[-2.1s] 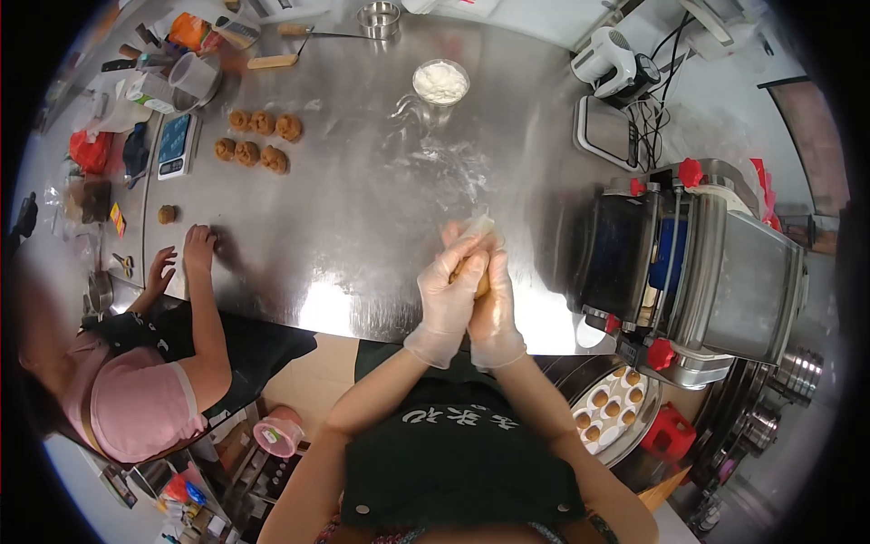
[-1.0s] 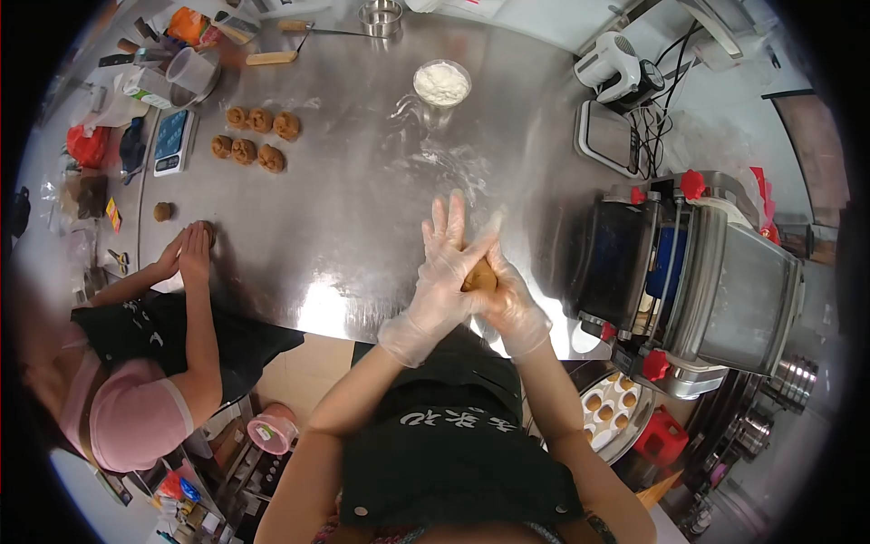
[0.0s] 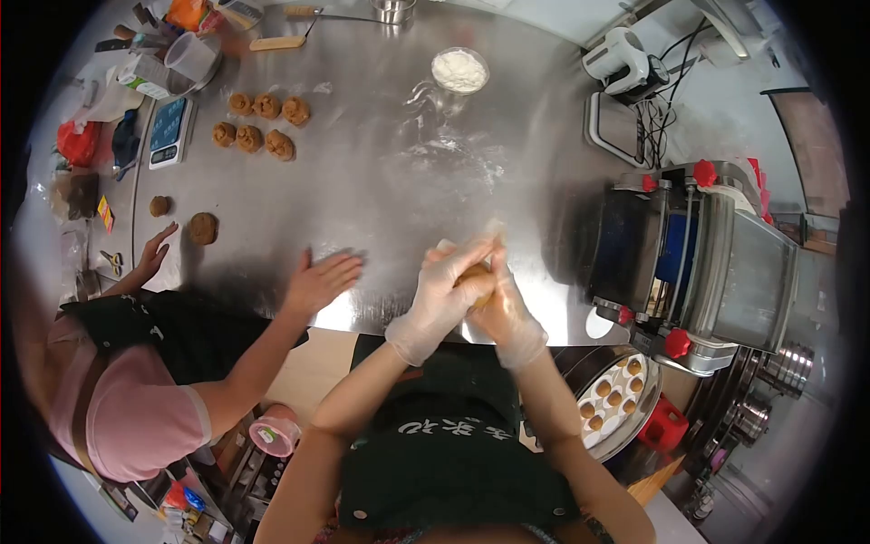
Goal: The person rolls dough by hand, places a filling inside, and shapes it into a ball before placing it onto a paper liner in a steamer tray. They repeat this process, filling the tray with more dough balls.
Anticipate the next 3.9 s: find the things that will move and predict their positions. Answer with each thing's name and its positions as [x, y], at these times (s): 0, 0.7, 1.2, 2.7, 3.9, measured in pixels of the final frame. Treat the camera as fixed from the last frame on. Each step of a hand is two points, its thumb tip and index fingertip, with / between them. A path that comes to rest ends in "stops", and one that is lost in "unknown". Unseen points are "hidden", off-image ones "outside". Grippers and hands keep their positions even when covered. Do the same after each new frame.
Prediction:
brown dough ball: [476, 282] [414, 273] [447, 269] stops
left hand: [489, 284]/[492, 233] [406, 280]/[403, 237] [452, 280]/[440, 235] [448, 279]/[437, 241] [446, 261]/[440, 230]
right hand: [494, 252]/[457, 237] [423, 262]/[457, 232] [434, 281]/[458, 250] [454, 255]/[463, 225] [445, 283]/[451, 255]

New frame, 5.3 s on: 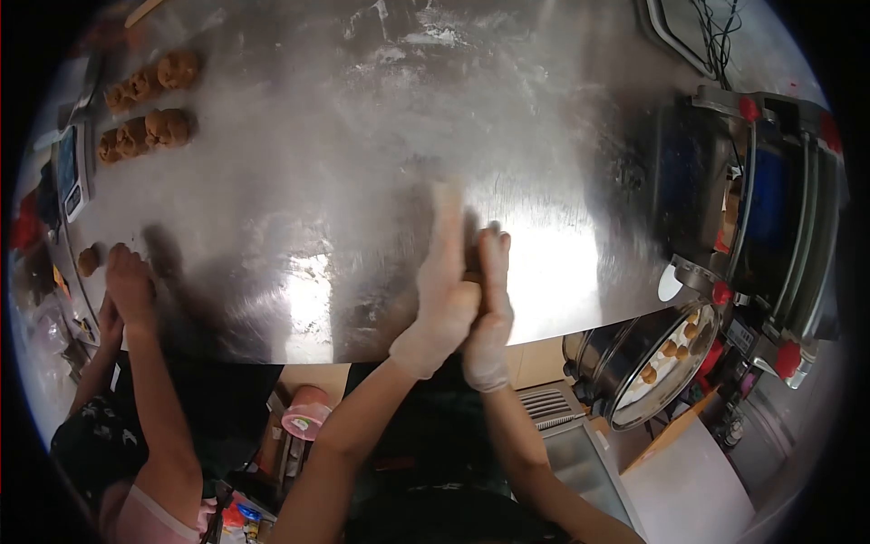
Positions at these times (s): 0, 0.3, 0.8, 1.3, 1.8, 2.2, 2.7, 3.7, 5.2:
brown dough ball: [472, 286] [472, 300] [471, 286] [666, 396] [619, 398] [646, 396] hidden hidden hidden
brown dough ball: [169, 128] [169, 128] [169, 128] [169, 128] [169, 128] [169, 128] [169, 128] [441, 260] [407, 266]
left hand: [483, 281]/[448, 208] [447, 308]/[421, 241] [432, 285]/[436, 244] [434, 271]/[447, 234] [434, 266]/[454, 229] [445, 266]/[444, 243] [437, 279]/[448, 240] [450, 271]/[428, 207] [378, 282]/[369, 252]
right hand: [497, 304]/[496, 232] [513, 303]/[520, 245] [457, 308]/[472, 265] [652, 392]/[675, 384] [612, 398]/[623, 394] [641, 390]/[652, 388] [535, 182]/[567, 144] [540, 188]/[545, 154] [409, 197]/[406, 172]

